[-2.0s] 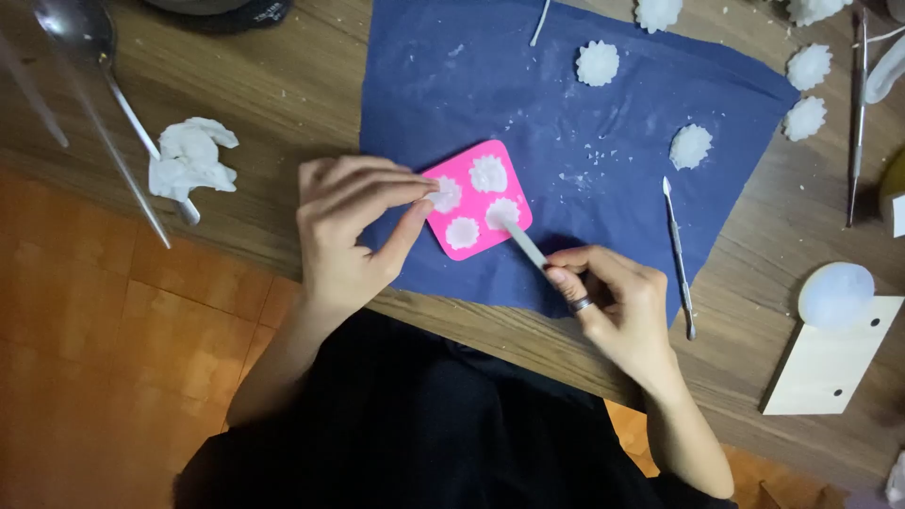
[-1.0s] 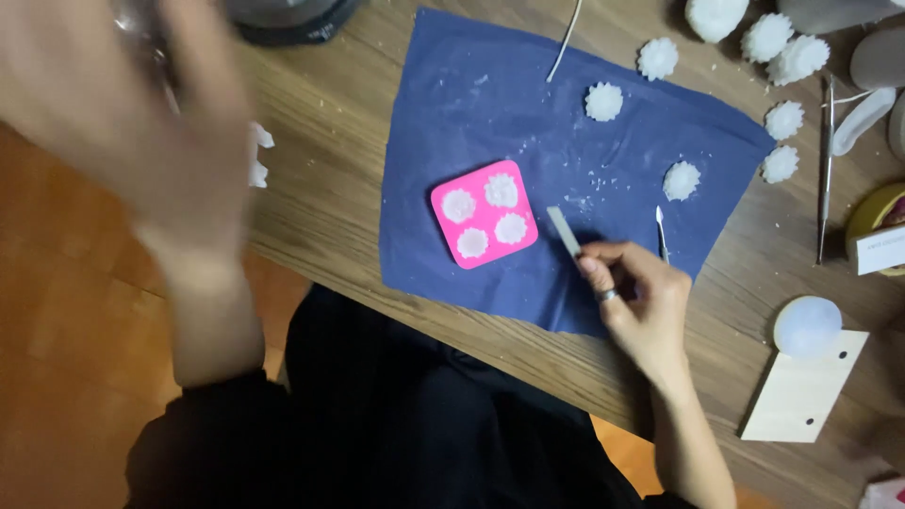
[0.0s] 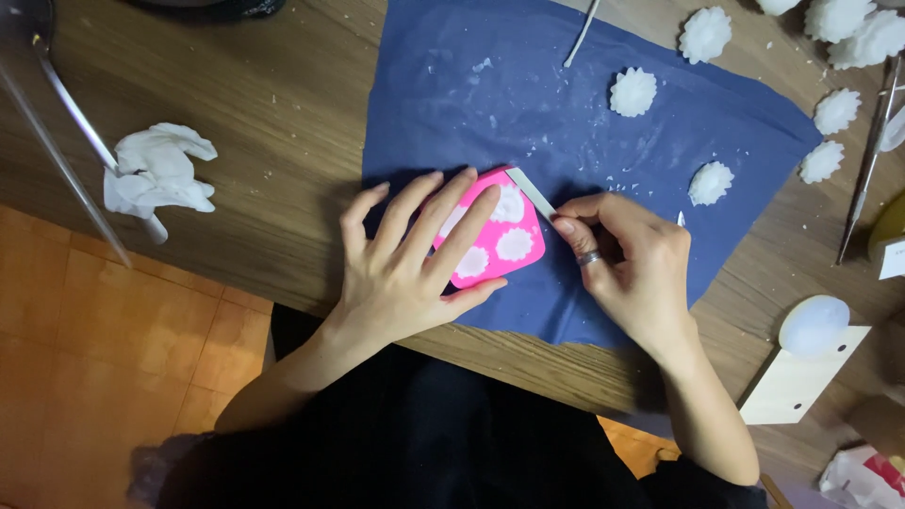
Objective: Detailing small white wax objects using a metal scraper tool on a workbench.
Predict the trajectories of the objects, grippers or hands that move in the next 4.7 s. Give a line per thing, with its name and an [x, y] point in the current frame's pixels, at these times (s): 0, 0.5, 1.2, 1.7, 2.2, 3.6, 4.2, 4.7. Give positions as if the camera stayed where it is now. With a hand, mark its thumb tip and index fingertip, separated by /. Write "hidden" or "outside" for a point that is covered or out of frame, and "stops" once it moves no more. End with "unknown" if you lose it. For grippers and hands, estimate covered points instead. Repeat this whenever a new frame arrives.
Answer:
flat metal scraper blade: [536, 199] [533, 198] [533, 204] [530, 204] [526, 206] [530, 220] [529, 226] [528, 227]
right hand: [562, 217]/[558, 221] [565, 216]/[558, 222] [563, 219]/[555, 224] [558, 219]/[553, 223] [556, 219]/[553, 226] [554, 225]/[553, 234] stops

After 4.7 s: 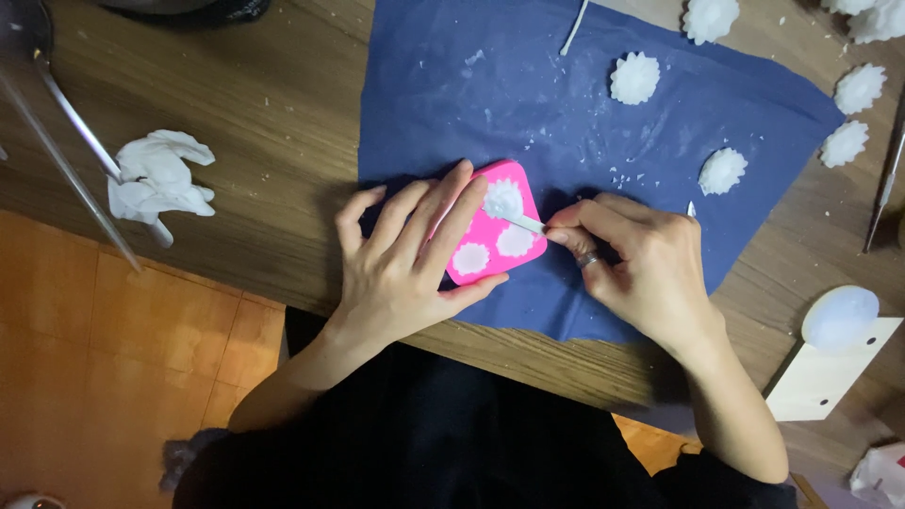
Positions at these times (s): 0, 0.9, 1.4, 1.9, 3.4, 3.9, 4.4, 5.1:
pink silicone flower mold: [488, 222] [488, 222] [488, 222] [487, 224] [482, 224] [482, 224] [489, 218] [508, 233]
flat metal scraper blade: [526, 222] [537, 231] [543, 233] [550, 227] [577, 264] [619, 256] [618, 255] [633, 241]
left hand: [516, 262]/[475, 182] [516, 236]/[507, 178] [505, 193]/[509, 204] [515, 178]/[517, 192] unknown
right hand: [560, 225]/[554, 234] [571, 231]/[562, 241] [571, 233]/[564, 239] [585, 229]/[575, 238] [599, 283]/[592, 289] [633, 278]/[630, 284] [633, 280]/[628, 284] [648, 266]/[640, 263]

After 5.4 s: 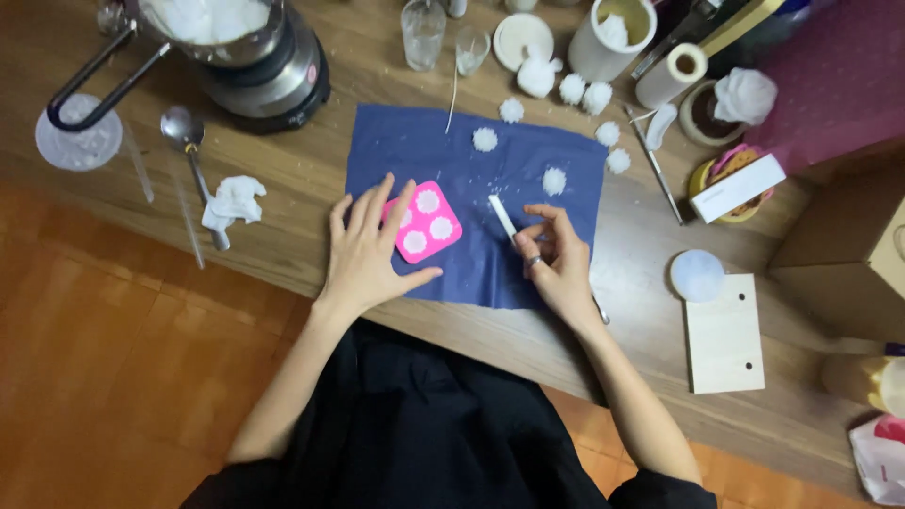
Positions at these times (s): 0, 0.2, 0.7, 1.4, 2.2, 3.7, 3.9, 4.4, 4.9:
pink silicone flower mold: [420, 221] [414, 224] [410, 222] [380, 142] stops
flat metal scraper blade: [505, 221] [494, 223] [492, 225] [493, 221] [489, 237] [396, 108] stops
left hand: [436, 267]/[410, 183] [437, 258]/[406, 178] [423, 252]/[400, 168] [439, 205]/[429, 149] [443, 236]/[436, 243] [376, 213]/[377, 223] [377, 213]/[377, 223] [371, 204]/[376, 192] [500, 193]/[504, 185]
right hand: [520, 235]/[525, 211] [509, 240]/[515, 214] [505, 239]/[512, 214] [507, 233]/[514, 212] [506, 249]/[508, 233] [419, 119]/[411, 110] [416, 117]/[410, 112] [532, 131]/[537, 135] [540, 187]/[563, 164]

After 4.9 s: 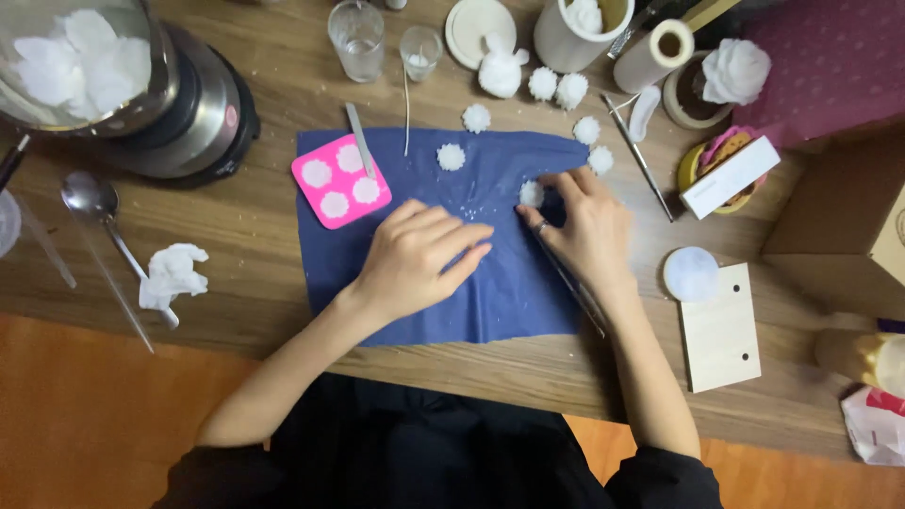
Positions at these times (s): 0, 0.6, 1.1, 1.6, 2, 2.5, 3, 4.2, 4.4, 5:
flat metal scraper blade: [361, 140] [361, 140] [361, 140] [361, 138] [354, 132] [446, 99] [530, 161] [489, 201] [490, 201] [488, 209]
small white wax flower: [532, 194] [472, 201] [455, 175] [450, 186] [446, 197] [442, 188] [464, 198] [467, 225] stops
left hand: [483, 242]/[487, 232] [475, 198]/[487, 174] [465, 190]/[455, 143] [456, 223]/[464, 214] [451, 200]/[438, 159] [451, 199]/[446, 152] [464, 192]/[465, 164] [459, 208]/[472, 188] stops
right hand: [522, 212]/[545, 184] [529, 218]/[545, 195] [531, 216]/[538, 220] [357, 129]/[373, 131] [346, 135]/[359, 136] [434, 115]/[446, 106] [530, 158]/[534, 152] [487, 175]/[490, 191] stops

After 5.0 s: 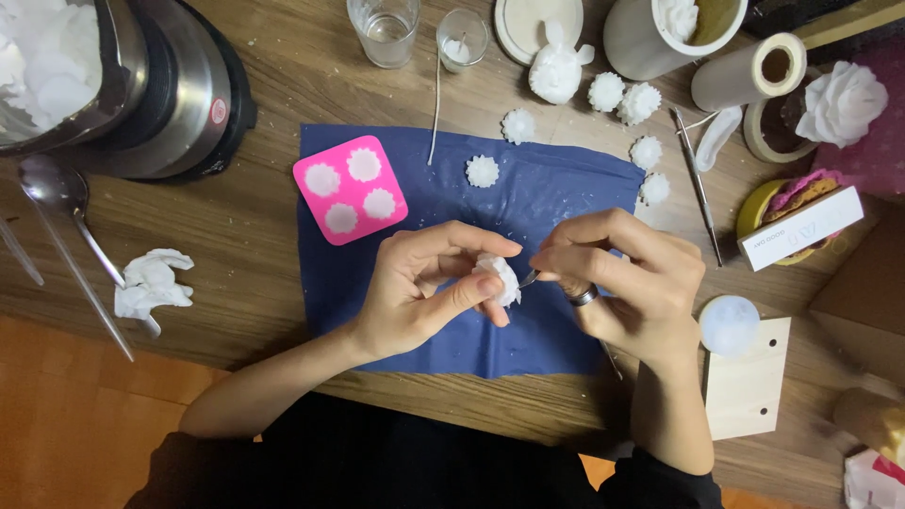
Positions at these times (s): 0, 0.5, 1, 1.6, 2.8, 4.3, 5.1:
left hand: [497, 281]/[514, 255] [498, 283]/[513, 256] [496, 285]/[515, 259] [499, 289]/[516, 266] [498, 289]/[510, 271] [496, 292]/[505, 276] [496, 291]/[511, 263]
right hand: [543, 253]/[538, 272] [566, 253]/[537, 278] [558, 262]/[531, 277] [544, 270]/[523, 296] [545, 274]/[532, 293] [560, 264]/[535, 284] [553, 251]/[528, 280]

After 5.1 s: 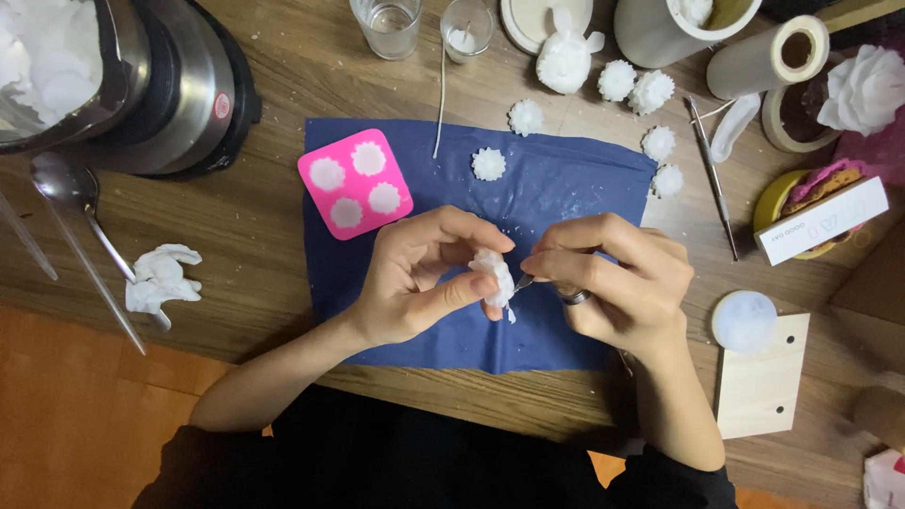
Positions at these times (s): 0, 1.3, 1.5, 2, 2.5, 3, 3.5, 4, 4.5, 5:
right hand: [555, 244]/[529, 273] [564, 253]/[534, 277] [563, 251]/[534, 279] [560, 263]/[532, 285] [555, 263]/[529, 287] [536, 261]/[517, 288] [510, 275]/[504, 300] [509, 276]/[506, 301] [515, 278]/[511, 302] [520, 273]/[520, 291]

